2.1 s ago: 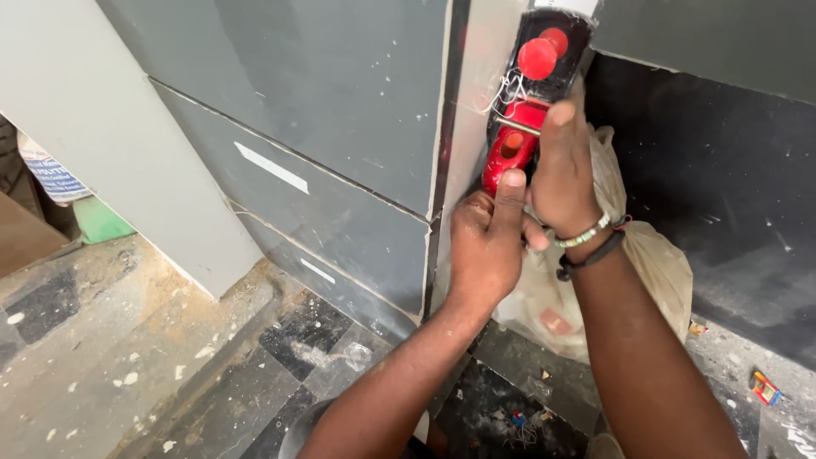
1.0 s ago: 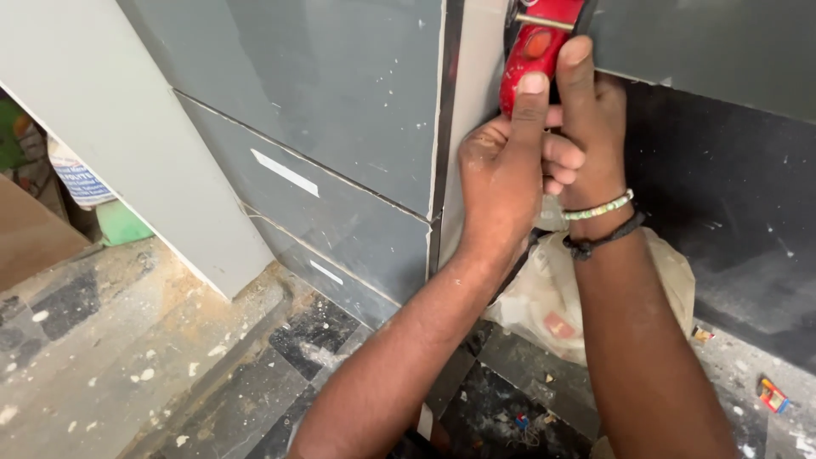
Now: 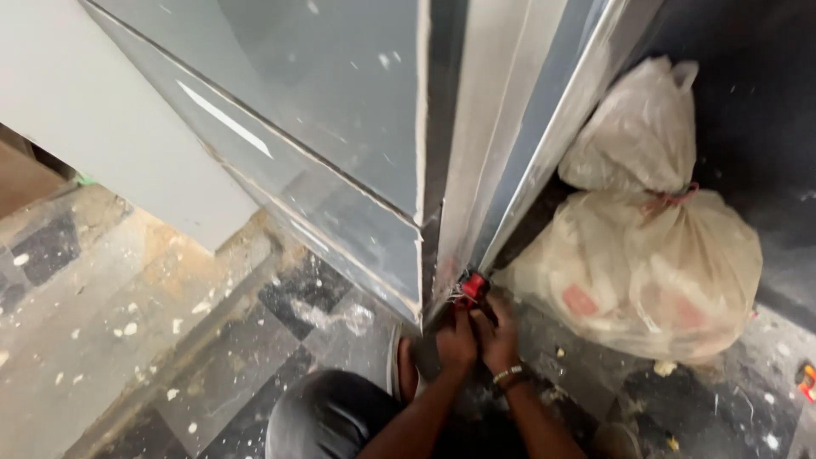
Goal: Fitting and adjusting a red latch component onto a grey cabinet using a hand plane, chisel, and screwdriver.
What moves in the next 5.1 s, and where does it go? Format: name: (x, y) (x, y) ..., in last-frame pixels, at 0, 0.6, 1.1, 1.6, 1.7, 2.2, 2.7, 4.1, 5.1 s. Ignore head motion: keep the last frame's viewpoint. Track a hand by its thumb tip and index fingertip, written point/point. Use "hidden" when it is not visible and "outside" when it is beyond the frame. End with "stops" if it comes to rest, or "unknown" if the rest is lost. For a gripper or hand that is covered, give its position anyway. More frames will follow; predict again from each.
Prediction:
red and black hand plane: (469, 291) (470, 302) (476, 281) (496, 249) (499, 245) (527, 202) (571, 92) (525, 264) (536, 293)
left hand: (460, 306)/(462, 311) (463, 313)/(472, 346) (473, 307)/(473, 314) (485, 276)/(490, 306) (488, 274)/(493, 302) (515, 249)/(518, 286) (539, 177)/(561, 210) (522, 310)/(522, 331) (784, 95)/outside
right hand: (476, 313)/(483, 294) (479, 317)/(485, 297) (486, 298)/(497, 277) (502, 270)/(519, 248) (505, 268)/(523, 244) (531, 232)/(552, 203) (577, 137)/(604, 100) (534, 275)/(526, 267) (550, 289)/(542, 288)

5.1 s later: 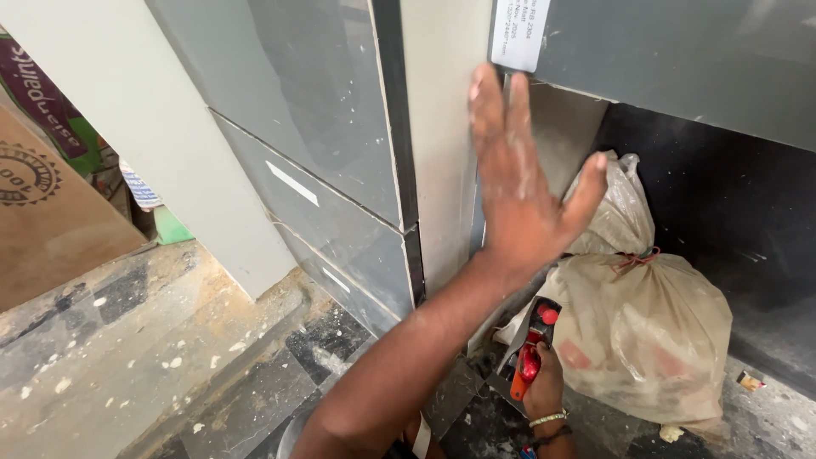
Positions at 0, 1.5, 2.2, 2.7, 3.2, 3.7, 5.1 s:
left hand: (607, 161)/(524, 90) (541, 334)/(503, 284) (522, 359)/(509, 349) (523, 356)/(518, 354) (522, 377)/(496, 373) (520, 378)/(503, 366) (515, 341)/(473, 301)
right hand: (543, 343)/(536, 342) (549, 347)/(515, 344) (538, 353)/(530, 353) (546, 339)/(519, 336) (519, 348)/(523, 343) (518, 349)/(523, 346) (521, 364)/(523, 356)

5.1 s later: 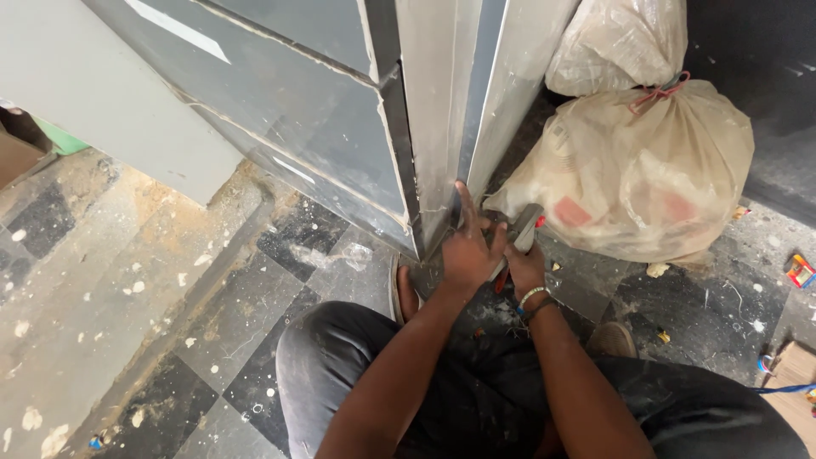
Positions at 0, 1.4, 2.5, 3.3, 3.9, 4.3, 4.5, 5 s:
red and black hand plane: (519, 240) (486, 218) (594, 165) outside outside outside outside (467, 50)
left hand: (503, 226)/(453, 187) (511, 231)/(495, 218) (510, 212)/(500, 191) (622, 119)/outside (614, 78)/outside (574, 118)/(494, 32) (556, 138)/(481, 70) (543, 172)/(482, 113)
right hand: (507, 243)/(509, 235) (528, 233)/(532, 198) (552, 174)/(601, 136) unknown

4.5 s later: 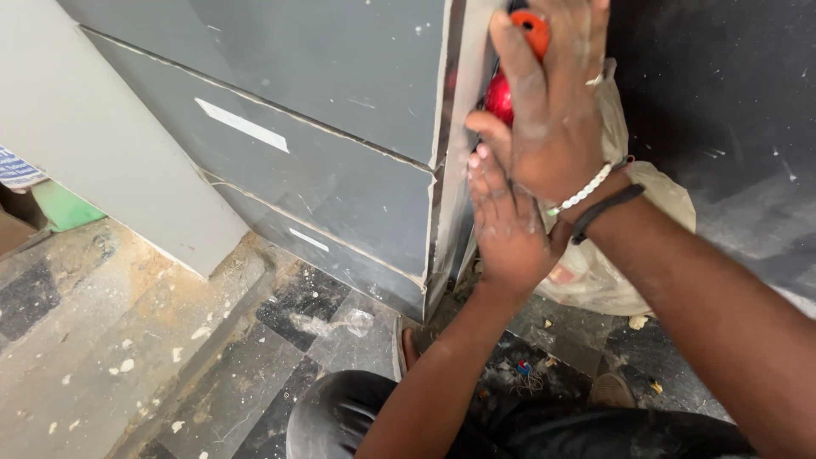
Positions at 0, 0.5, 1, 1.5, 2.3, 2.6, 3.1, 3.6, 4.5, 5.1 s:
red and black hand plane: (506, 97) (501, 139) (497, 160) (495, 174) (521, 75) (517, 102) (500, 175) (494, 211) (473, 252) (468, 259)
left hand: (574, 207)/(511, 154) (560, 234)/(508, 187) (554, 248)/(507, 199) (517, 259)/(489, 236) (508, 115)/(533, 119) (495, 170)/(520, 179) (480, 224)/(501, 226) (483, 247)/(495, 246) (471, 277)/(475, 272) (468, 286)/(468, 278)
right hand: (469, 124)/(503, 25) (461, 167)/(487, 90) (459, 183)/(487, 117) (460, 194)/(485, 138) (520, 100)/(547, 60) (492, 125)/(524, 86) (467, 200)/(492, 167) (465, 224)/(486, 201) (452, 262)/(464, 244) (448, 271)/(460, 256)

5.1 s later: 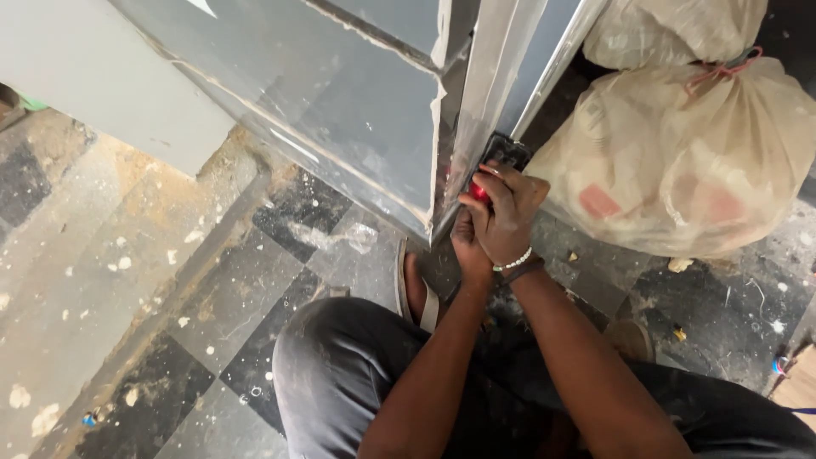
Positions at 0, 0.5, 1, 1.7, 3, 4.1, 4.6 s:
red and black hand plane: (488, 182) (485, 195) (550, 61) (482, 187) (495, 166) (521, 109) (485, 193)
left hand: (485, 213)/(486, 203) (479, 214)/(488, 211) (517, 134)/(543, 136) (477, 208)/(482, 203) (487, 191)/(490, 180) (497, 165)/(516, 177) (495, 213)/(491, 210)
right hand: (460, 199)/(478, 182) (463, 211)/(480, 190) (500, 87)/(551, 42) (454, 202)/(474, 176) (461, 185)/(487, 152) (482, 134)/(513, 94) (464, 208)/(486, 182)

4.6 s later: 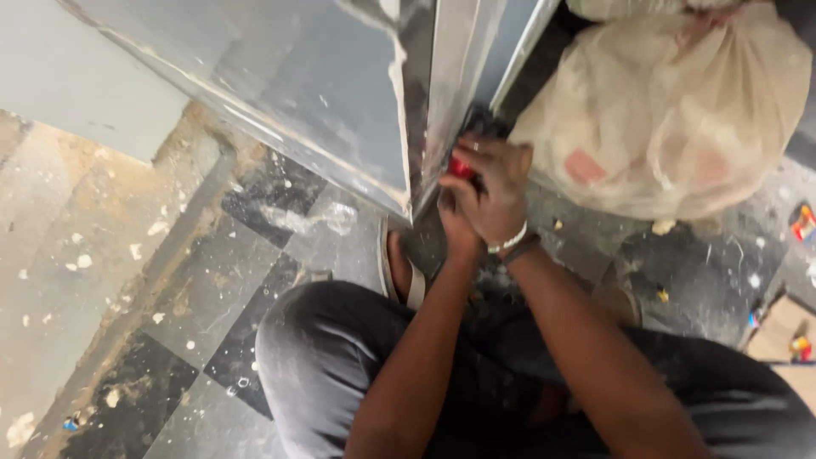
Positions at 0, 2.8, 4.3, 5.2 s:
red and black hand plane: (467, 158) (551, 187) (585, 204) (591, 39)
left hand: (479, 178)/(475, 174) (513, 175)/(517, 198) (587, 162)/(525, 120) (536, 100)/(566, 107)
right hand: (444, 179)/(466, 148) (580, 187)/(596, 186) (568, 198)/(584, 203) (546, 86)/(600, 31)

